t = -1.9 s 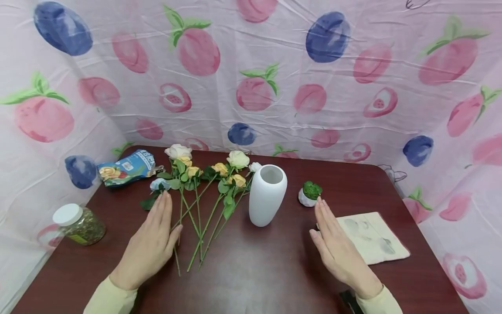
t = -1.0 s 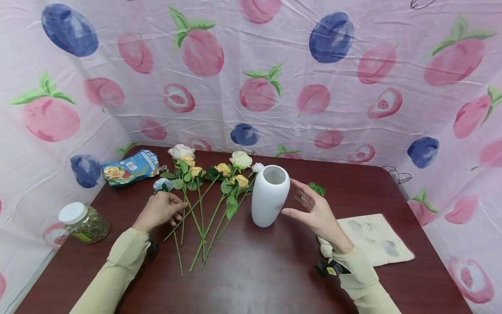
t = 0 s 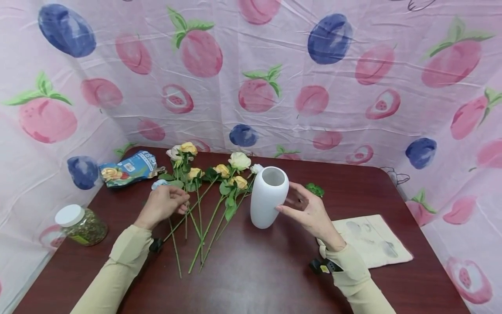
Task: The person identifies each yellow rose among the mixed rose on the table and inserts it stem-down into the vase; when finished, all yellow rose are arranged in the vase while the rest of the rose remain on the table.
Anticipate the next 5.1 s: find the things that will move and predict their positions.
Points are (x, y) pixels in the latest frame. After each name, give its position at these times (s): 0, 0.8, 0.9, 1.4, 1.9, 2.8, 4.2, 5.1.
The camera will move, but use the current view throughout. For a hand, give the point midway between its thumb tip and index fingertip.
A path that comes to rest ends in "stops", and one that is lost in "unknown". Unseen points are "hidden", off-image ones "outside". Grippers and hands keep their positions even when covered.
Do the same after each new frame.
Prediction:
yellow rose: (188, 150) (216, 127) (220, 124) (239, 103) (253, 80) (283, 54) (311, 104) (303, 159)
left hand: (192, 196) (219, 180) (223, 177) (240, 164) (253, 148) (278, 131) (282, 172) (277, 176)

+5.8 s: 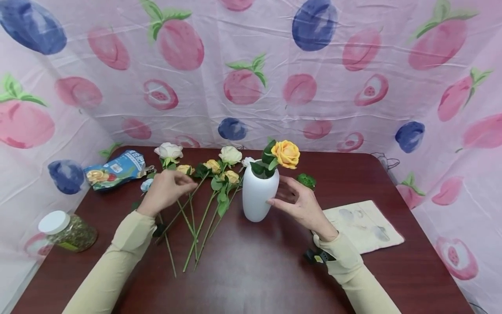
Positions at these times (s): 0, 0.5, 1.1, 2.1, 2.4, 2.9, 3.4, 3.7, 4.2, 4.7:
yellow rose: (184, 170) (182, 172) (183, 172) (188, 157) (190, 154) (195, 149) (200, 142) (204, 139) (210, 124) (222, 96)
left hand: (200, 185) (196, 196) (199, 197) (198, 188) (200, 186) (206, 182) (210, 178) (214, 174) (220, 162) (232, 140)

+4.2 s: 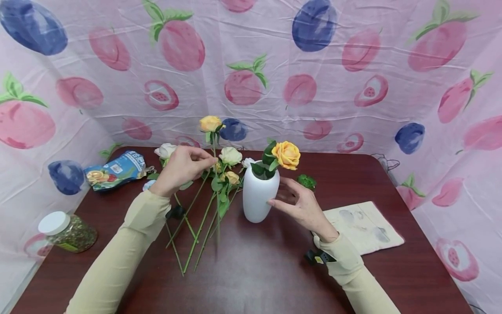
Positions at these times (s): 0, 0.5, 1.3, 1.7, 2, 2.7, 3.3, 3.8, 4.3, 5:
yellow rose: (210, 125) (223, 97) (235, 52) (242, 41) (245, 39) (258, 79) (263, 113) (268, 134) stops
left hand: (221, 163) (232, 141) (248, 103) (255, 91) (258, 90) (265, 125) (270, 155) (266, 159) (265, 159) (228, 168)

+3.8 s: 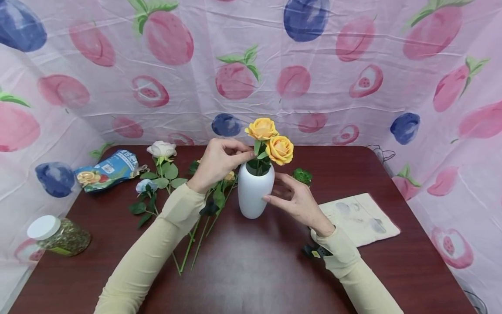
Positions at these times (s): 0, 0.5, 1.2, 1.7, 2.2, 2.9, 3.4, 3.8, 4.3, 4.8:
yellow rose: (206, 162) (206, 162) (206, 162) (206, 162) (206, 162) (205, 161) (204, 150) (207, 137) (218, 124) (228, 106)
left hand: (260, 155) (259, 154) (222, 165) (194, 186) (197, 194) (197, 194) (198, 186) (203, 176) (214, 168) (224, 154)

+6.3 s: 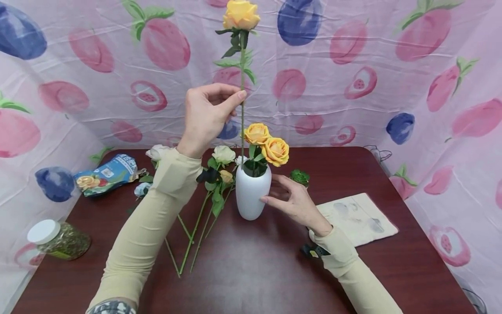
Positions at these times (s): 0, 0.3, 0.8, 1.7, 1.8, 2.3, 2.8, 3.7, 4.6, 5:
yellow rose: (241, 16) (226, 14) (239, 66) (236, 108) (238, 122) (235, 127) stops
yellow rose: (226, 176) (226, 176) (226, 176) (226, 176) (226, 176) (226, 176) (226, 176) (225, 177) (218, 162) (216, 156)
left hand: (249, 92) (245, 92) (249, 126) (249, 158) (248, 159) (241, 161) (218, 194) (217, 211) (213, 201) (212, 197)

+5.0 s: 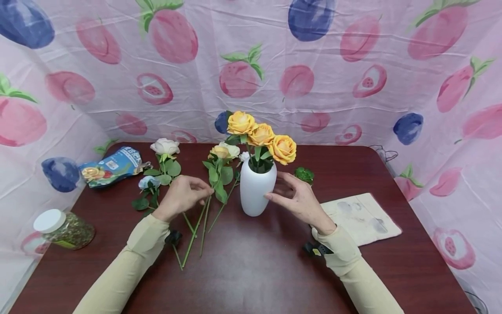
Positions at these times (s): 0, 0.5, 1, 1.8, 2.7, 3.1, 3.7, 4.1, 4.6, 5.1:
yellow rose: (221, 152) (219, 140) (219, 131) (204, 76) (198, 27) (205, 23) (205, 32) (218, 50) (218, 71) (219, 91)
left hand: (216, 192) (218, 182) (220, 174) (216, 133) (220, 104) (229, 99) (231, 103) (238, 116) (241, 131) (244, 145)

